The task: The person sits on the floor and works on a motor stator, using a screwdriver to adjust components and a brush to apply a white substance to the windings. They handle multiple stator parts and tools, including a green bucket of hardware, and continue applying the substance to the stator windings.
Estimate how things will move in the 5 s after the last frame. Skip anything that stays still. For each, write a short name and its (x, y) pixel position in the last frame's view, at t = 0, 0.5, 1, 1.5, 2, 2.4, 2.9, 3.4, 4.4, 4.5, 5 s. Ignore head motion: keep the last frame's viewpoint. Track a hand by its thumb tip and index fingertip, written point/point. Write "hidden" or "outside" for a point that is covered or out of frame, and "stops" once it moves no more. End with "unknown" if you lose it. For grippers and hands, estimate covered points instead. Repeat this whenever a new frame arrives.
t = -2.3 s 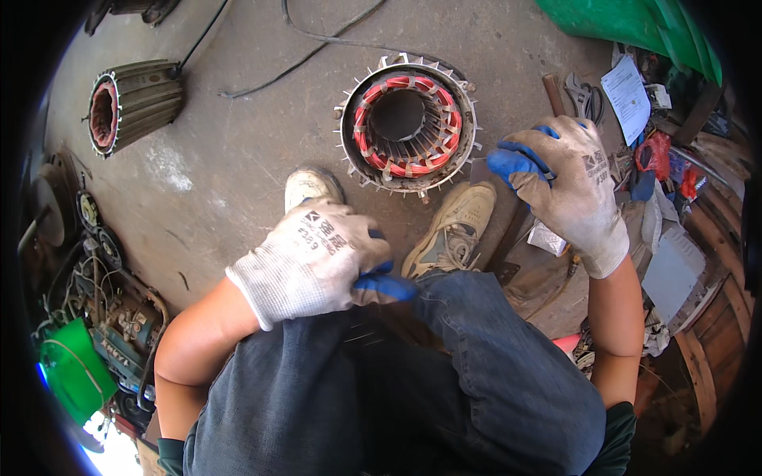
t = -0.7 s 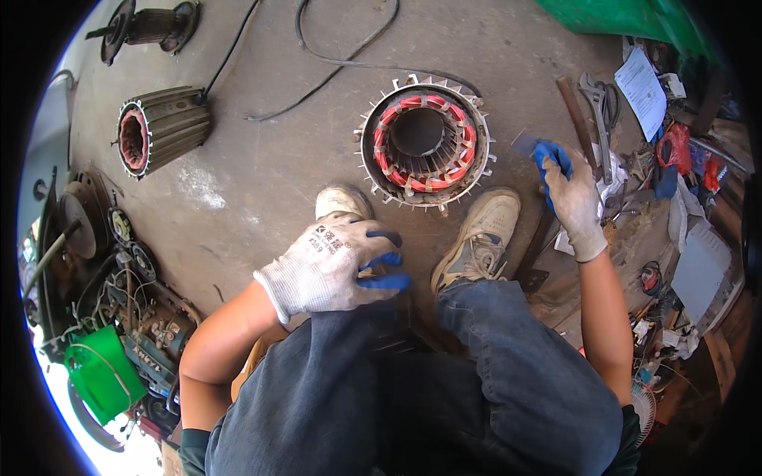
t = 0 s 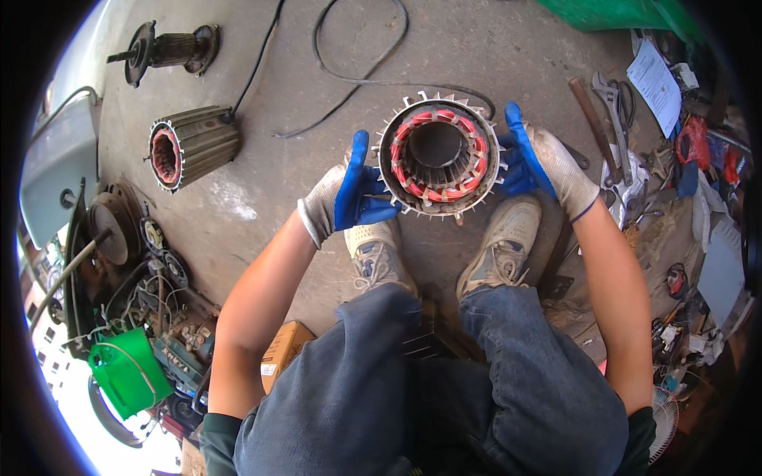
flat metal scraper: (576, 156) (560, 156) (485, 227) (430, 225) (425, 224) (446, 238) (441, 237) (404, 247) hidden hidden (560, 145)
left hand: (368, 138)/(392, 161) (354, 176)/(367, 166) (396, 276)/(400, 245) (405, 227)/(407, 225) (406, 220)/(406, 212) (406, 227)/(409, 224) (406, 228)/(401, 220) (365, 242)/(379, 225) (401, 144)/(443, 143) (394, 140)/(443, 144) (379, 145)/(399, 109)
right hand: (506, 112)/(499, 150) (568, 175)/(575, 155) (518, 257)/(515, 225) (463, 279)/(443, 236) (458, 273)/(440, 244) (462, 270)/(453, 230) (458, 267)/(445, 229) (435, 285)/(414, 258) (456, 89)/(455, 132) (466, 96)/(461, 136) (507, 197)/(502, 170)

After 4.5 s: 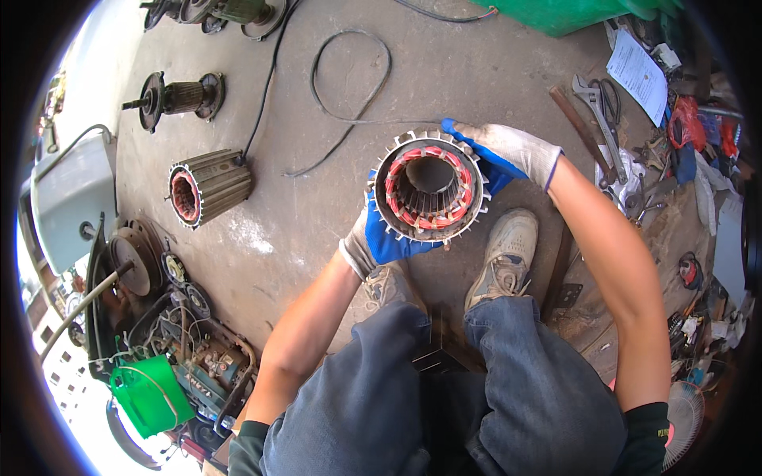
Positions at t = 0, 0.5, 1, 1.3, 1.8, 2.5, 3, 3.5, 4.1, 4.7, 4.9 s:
finned motor stator with red windings and cable: (429, 187) (433, 173) (447, 199) (449, 198) (448, 194) (440, 141) stops
flat metal scraper: hidden (542, 156) (542, 156) (542, 156) (542, 156) (543, 158) (536, 178) (515, 180) (509, 168) (504, 168) (517, 144)
left hand: (386, 173)/(433, 171) (370, 180)/(389, 143) (371, 157)/(415, 149) (382, 179)/(387, 159) (414, 197)/(403, 160) (340, 142)/(313, 130) (499, 207)/(495, 148) (485, 202)/(496, 161) (474, 202)/(488, 142) (476, 200)/(488, 131) (485, 203)/(496, 139)
right hand: (447, 124)/(449, 162) (496, 213)/(489, 189) (497, 227)/(490, 191) (539, 187)/(523, 166) (518, 164)/(490, 166) (555, 186)/(562, 160) (552, 224)/(528, 220) (524, 213)/(508, 226) (515, 194)/(504, 211) (502, 191)/(489, 207) (511, 175)/(494, 178)

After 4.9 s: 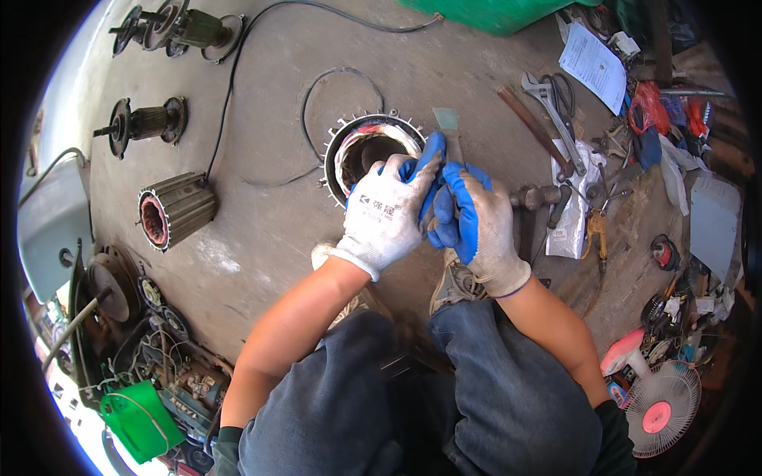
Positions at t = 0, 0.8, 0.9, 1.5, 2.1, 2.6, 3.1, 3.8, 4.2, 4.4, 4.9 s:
flat metal scraper: (452, 148) (477, 176) (484, 175) (497, 177) (468, 184) (432, 187) (438, 178) (466, 174) (435, 175) (435, 174) (487, 135)
left hand: (432, 208)/(436, 145) (395, 174)/(414, 116) (388, 144)/(421, 98) (413, 122)/(415, 105) (400, 159)/(420, 106) (407, 153)/(433, 128) (404, 149)/(426, 128) (395, 107)/(415, 86) (392, 139)/(417, 106) (389, 142)/(417, 117) (426, 120)/(449, 79)
right hand: (451, 178)/(436, 182) (497, 203)/(465, 212) (501, 202)/(468, 208) (511, 202)/(480, 203) (488, 193)/(452, 203) (450, 199)/(422, 216) (457, 194)/(430, 209) (478, 183)/(450, 194) (450, 198)/(446, 203) (454, 189)/(446, 195) (501, 159)/(481, 158)

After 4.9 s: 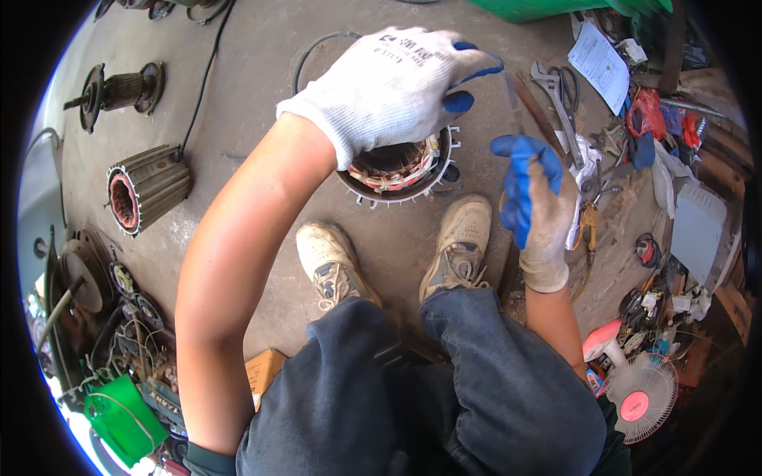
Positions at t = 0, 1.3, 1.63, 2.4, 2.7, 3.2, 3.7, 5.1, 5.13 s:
finned motor stator with red windings and cable: (395, 162) (395, 162) (395, 162) (395, 162) (395, 162) (395, 162) (395, 162) (395, 162) (394, 142)
flat metal scraper: (517, 121) (369, 262) (350, 246) (338, 225) (339, 226) (346, 230) (343, 237) (536, 147) (536, 147)
left hand: (449, 97)/(479, 57) (336, 261)/(338, 259) (341, 210)/(345, 225) (338, 194)/(345, 211) (340, 195)/(345, 211) (343, 190)/(313, 150) (343, 204)/(326, 146) (305, 145)/(347, 168) (308, 140)/(353, 160)
right hand: (529, 148)/(502, 144) (406, 288)/(391, 258) (387, 278)/(370, 249) (375, 240)/(365, 242) (375, 237)/(367, 246) (375, 236)/(363, 235) (367, 243)/(363, 247) (512, 112)/(516, 110) (502, 102)/(497, 105)

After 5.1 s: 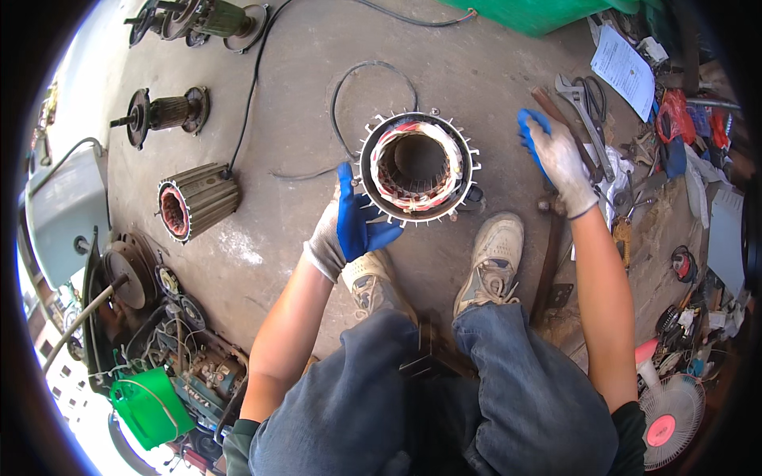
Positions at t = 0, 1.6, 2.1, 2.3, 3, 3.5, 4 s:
finned motor stator with red windings and cable: (417, 167) (400, 227) (408, 240) (410, 219) (412, 216) (413, 217) (404, 214)
left hand: (345, 163)/(389, 181) (343, 192)/(385, 185) (387, 207)/(397, 192) (396, 194)/(398, 168) (369, 182)/(380, 171) (370, 208)/(360, 164) (435, 279)/(397, 207)
right hand: (527, 119)/(524, 122) (442, 274)/(456, 176) (445, 260)/(453, 191) (451, 238)/(464, 172) (444, 250)/(460, 182) (466, 246)/(475, 178) (436, 259)/(438, 208)

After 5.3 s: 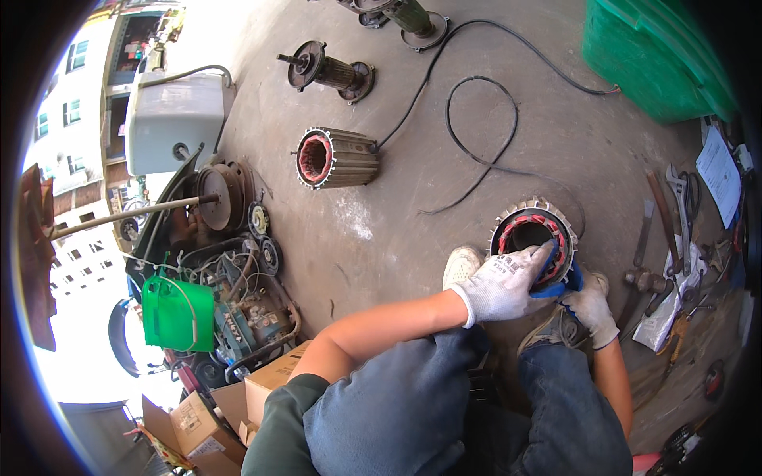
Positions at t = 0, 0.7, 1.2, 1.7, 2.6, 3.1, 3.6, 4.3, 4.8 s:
finned motor stator with red windings and cable: (533, 240) (536, 245) (538, 224) (554, 193) (555, 191) (572, 151) (578, 136) stops
motor rotor with shaft: (336, 74) (336, 74) (336, 74) (340, 76) (374, 153) (419, 186) stops
round dark motor end cover: (306, 65) (306, 65) (306, 65) (311, 68) (320, 146) (386, 189) (391, 190) (298, 189) (310, 161)
left hand: (553, 297)/(548, 243) (364, 168)/(321, 145) (294, 59)/(283, 40) (294, 66)/(292, 65) (291, 147)/(283, 148) (374, 201)/(357, 197) (347, 186)/(350, 173) (329, 208)/(250, 178) (249, 156)/(342, 111)
right hand: (558, 300)/(564, 260) (559, 258)/(554, 252) (563, 241)/(569, 228) (592, 190)/(597, 169) (580, 224)/(563, 213) (596, 157)/(592, 160) (538, 193)/(541, 168) (338, 191)/(347, 195) (549, 210)/(539, 193)

